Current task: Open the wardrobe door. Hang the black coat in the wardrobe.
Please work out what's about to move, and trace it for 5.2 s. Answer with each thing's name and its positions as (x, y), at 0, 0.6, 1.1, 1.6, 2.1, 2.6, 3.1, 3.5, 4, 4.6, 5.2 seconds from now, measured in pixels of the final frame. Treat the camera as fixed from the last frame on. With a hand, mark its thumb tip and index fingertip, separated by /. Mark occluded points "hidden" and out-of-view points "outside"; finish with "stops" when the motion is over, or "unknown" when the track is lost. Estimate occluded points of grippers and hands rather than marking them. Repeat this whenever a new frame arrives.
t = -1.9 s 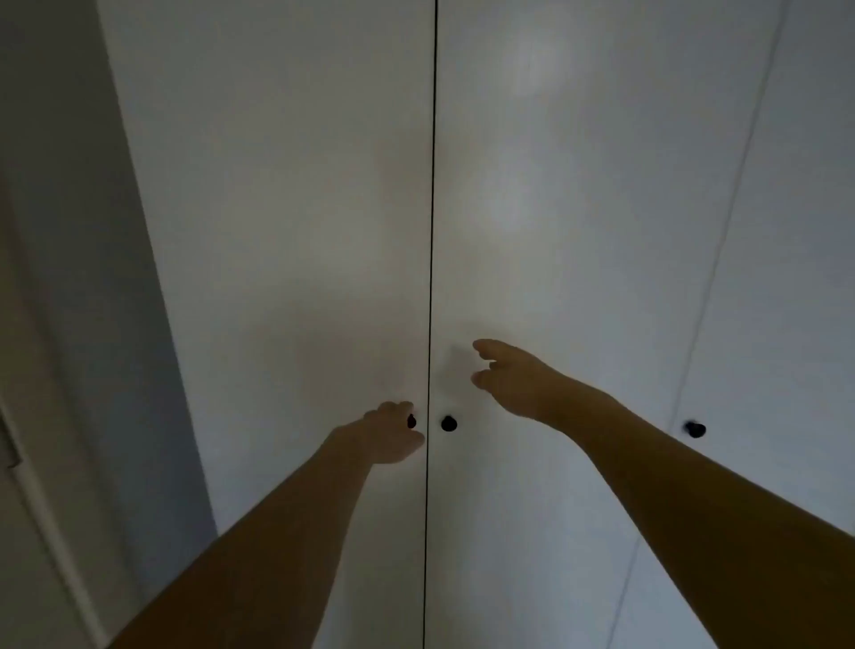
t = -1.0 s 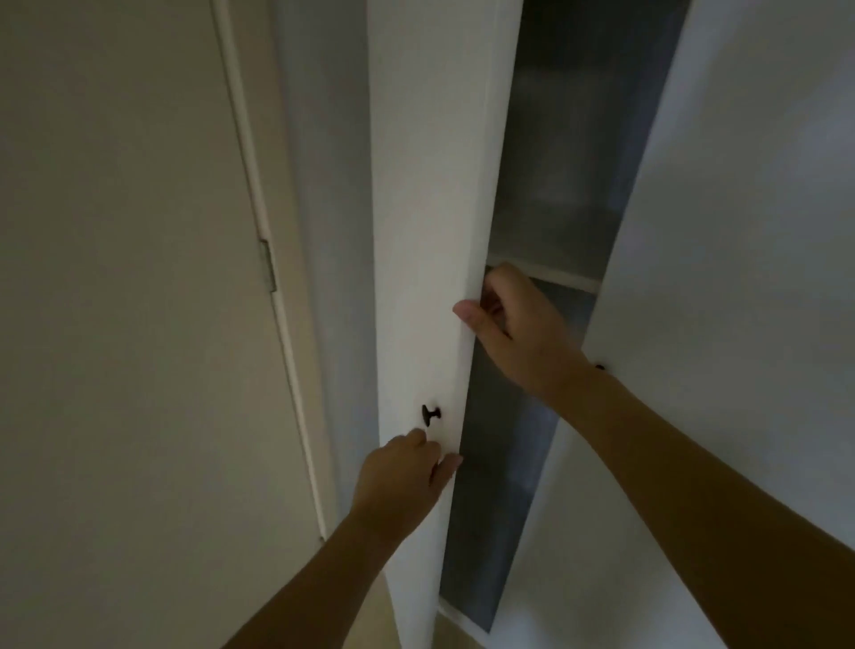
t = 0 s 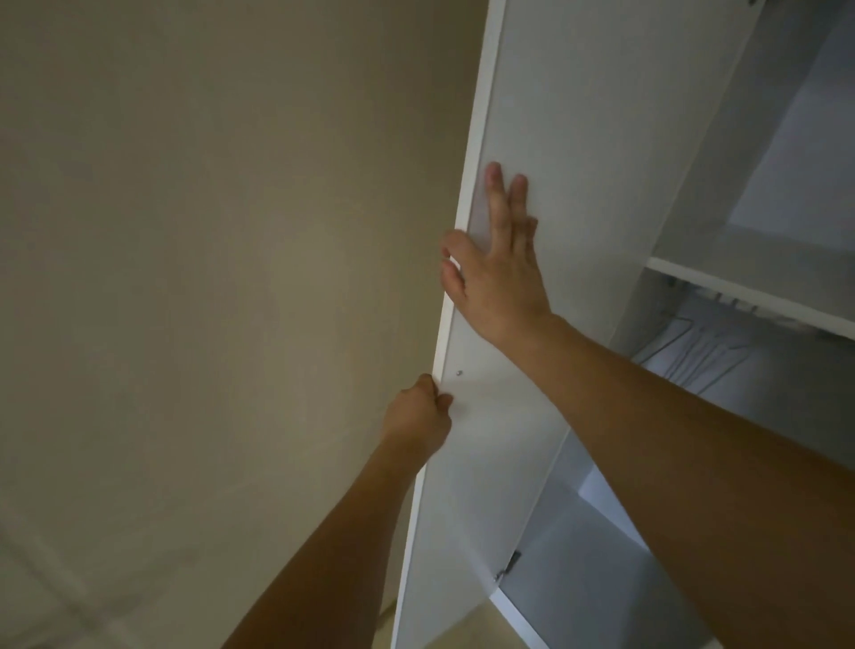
white wardrobe door with black knob: (568, 268) (490, 257) stops
left hand: (444, 390)/(431, 400) (789, 418)/(749, 358) outside outside outside outside unknown
right hand: (449, 260)/(454, 254) outside outside outside outside unknown

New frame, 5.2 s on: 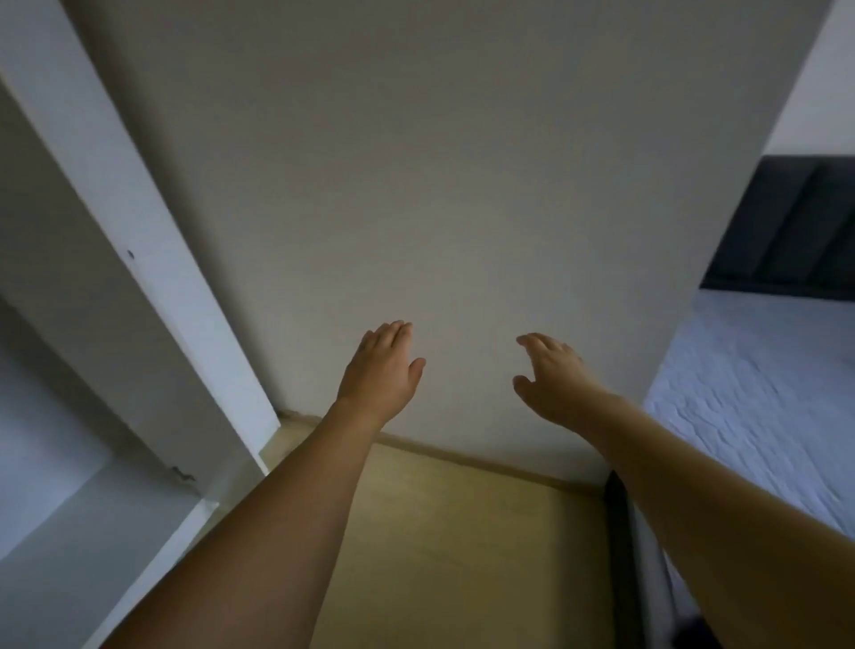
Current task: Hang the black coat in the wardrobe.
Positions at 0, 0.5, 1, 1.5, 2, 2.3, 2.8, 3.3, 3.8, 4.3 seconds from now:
left hand: (421, 353)/(406, 319) (687, 504)/(662, 459) outside outside outside outside outside outside unknown
right hand: (515, 374)/(518, 333) (805, 563)/(794, 516) outside outside outside outside outside outside outside unknown

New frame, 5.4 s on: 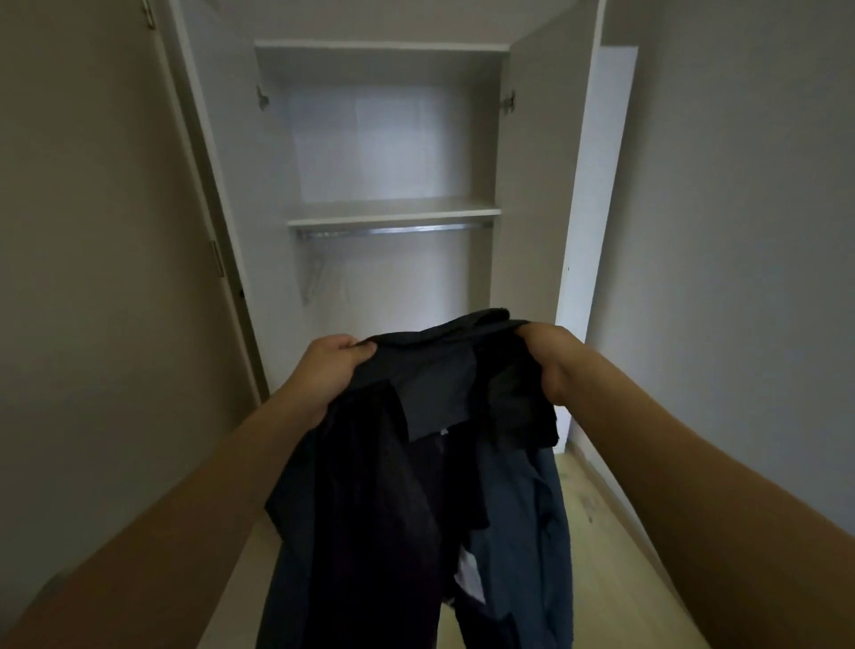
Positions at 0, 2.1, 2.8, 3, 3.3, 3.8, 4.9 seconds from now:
black coat: (427, 482) (408, 303) (451, 316) (453, 317) (442, 289) (451, 280) (490, 284)
white wire hanger: hidden (367, 266) (403, 233) (411, 241) (421, 249) (430, 229) (460, 211)
left hand: (377, 343)/(371, 358) (355, 268)/(361, 271) (388, 229)/(396, 235) (393, 238)/(403, 242) (401, 252)/(409, 257) (405, 248)/(391, 227) (460, 278)/(438, 289)
right hand: (509, 340)/(496, 349) (424, 248)/(419, 252) (446, 245)/(445, 245) (444, 245)/(446, 251) (433, 226)/(428, 231) (442, 201)/(444, 208) (478, 187)/(479, 196)

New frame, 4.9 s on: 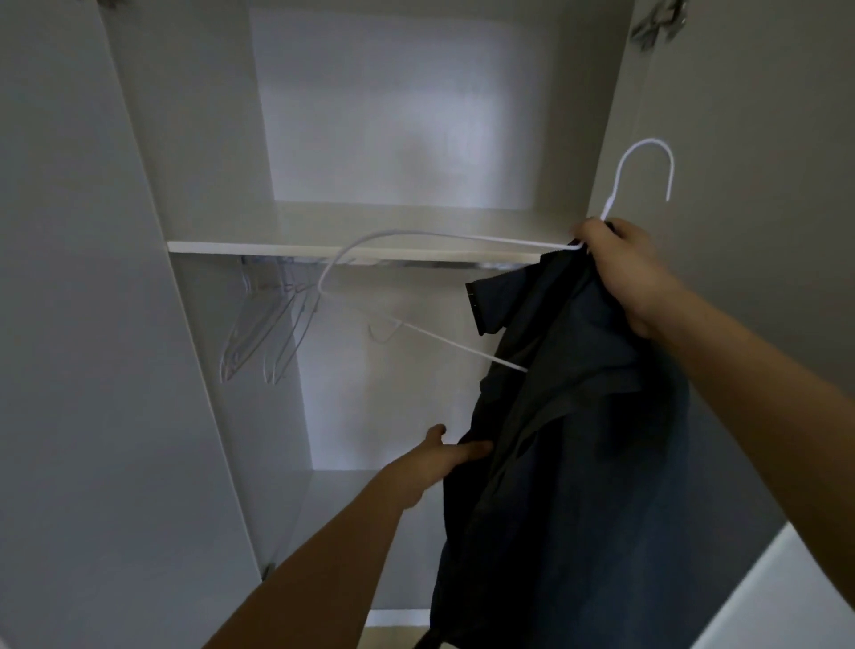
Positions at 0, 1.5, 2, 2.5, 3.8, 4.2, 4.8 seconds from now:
black coat: (568, 462) (420, 407) (445, 400) (476, 426) (490, 459) (503, 454) (480, 470)
white wire hanger: (514, 281) (443, 235) (462, 210) (500, 173) (544, 234) (578, 247) (610, 313)
left hand: (494, 439)/(444, 421) (392, 181)/(391, 191) (394, 144)/(393, 153) (437, 388)/(434, 373) (461, 367)/(447, 373) (474, 426)/(474, 420) (401, 336)/(412, 335)
right hand: (575, 225)/(573, 248) (404, 295)/(437, 195) (437, 247)/(459, 190) (476, 261)/(500, 232) (510, 286)/(503, 302) (542, 295)/(529, 300) (545, 377)/(541, 352)

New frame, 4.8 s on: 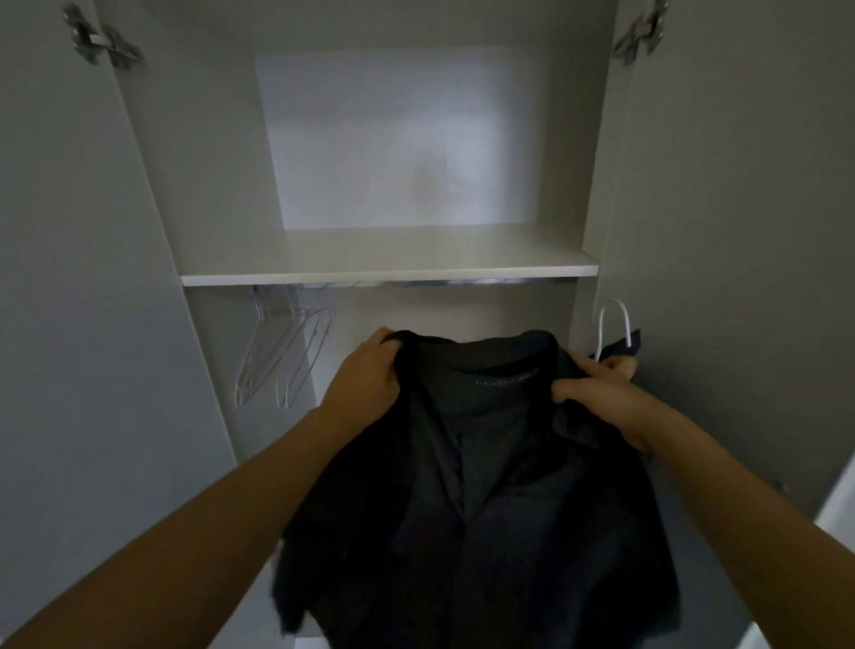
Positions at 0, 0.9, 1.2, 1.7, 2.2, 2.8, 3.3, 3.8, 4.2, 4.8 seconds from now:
black coat: (481, 488) (488, 476) (482, 477) (488, 480) (512, 474) (496, 508) (488, 503) (512, 503) (508, 510) (510, 513)
white wire hanger: (604, 325) (556, 302) (537, 317) (551, 306) (601, 318) (553, 359) (534, 340) (523, 365) (525, 362) hidden
left hand: (398, 357)/(410, 355) (446, 354)/(473, 336) (460, 338)/(479, 326) (457, 373)/(456, 365) (389, 378)/(399, 396) (468, 364)/(474, 370) (458, 384)/(462, 372) (470, 380)/(477, 378) (444, 396)/(445, 394) (441, 397)/(443, 399)
right hand: (542, 392)/(538, 367) (518, 368)/(503, 369) (484, 409)/(488, 355) (519, 352)/(519, 368) (561, 374)/(557, 356) (516, 417)/(534, 417) (528, 375)/(527, 391) (492, 415)/(507, 410) (520, 397)/(515, 404) (508, 398)/(510, 414)

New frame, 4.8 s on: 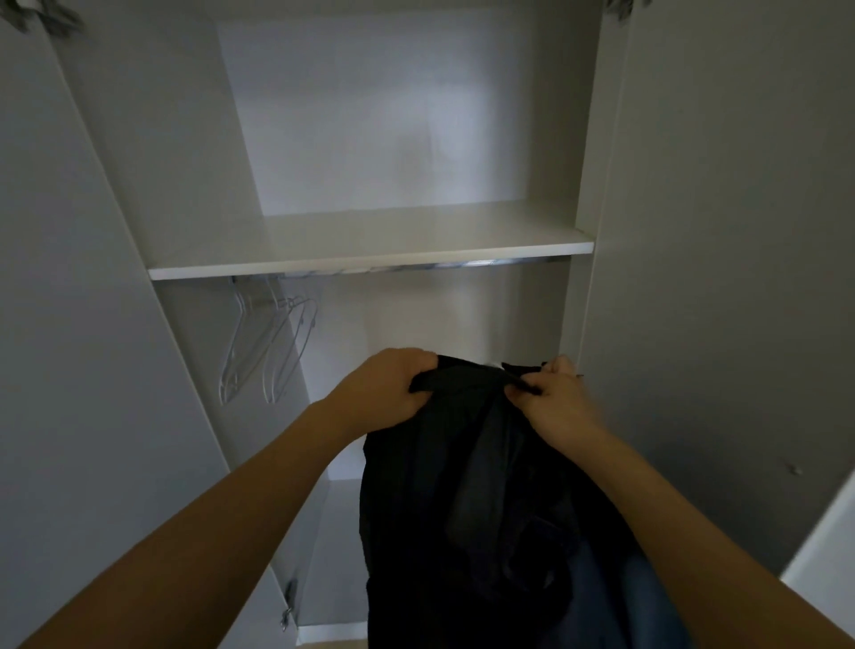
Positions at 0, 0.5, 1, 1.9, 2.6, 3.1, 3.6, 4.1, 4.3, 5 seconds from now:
black coat: (508, 508) (514, 525) (517, 536) (524, 533) (530, 525) (522, 526) (517, 526) (517, 531) stops
left hand: (430, 389)/(433, 391) (449, 395)/(446, 392) (458, 445)/(462, 437) (450, 399)/(462, 397) (423, 378)/(448, 463) (474, 403)/(471, 446) (457, 401)/(461, 400) (474, 379)/(475, 384) (472, 418)/(480, 419) (469, 432)/(463, 400)
right hand: (501, 387)/(504, 403) (501, 389)/(511, 406) (514, 415)/(523, 427) (537, 411)/(545, 428) (552, 392)/(564, 420) (547, 390)/(556, 418) (544, 390)/(553, 420) (547, 399)/(541, 402) (587, 393)/(578, 392) (566, 404)/(567, 392)

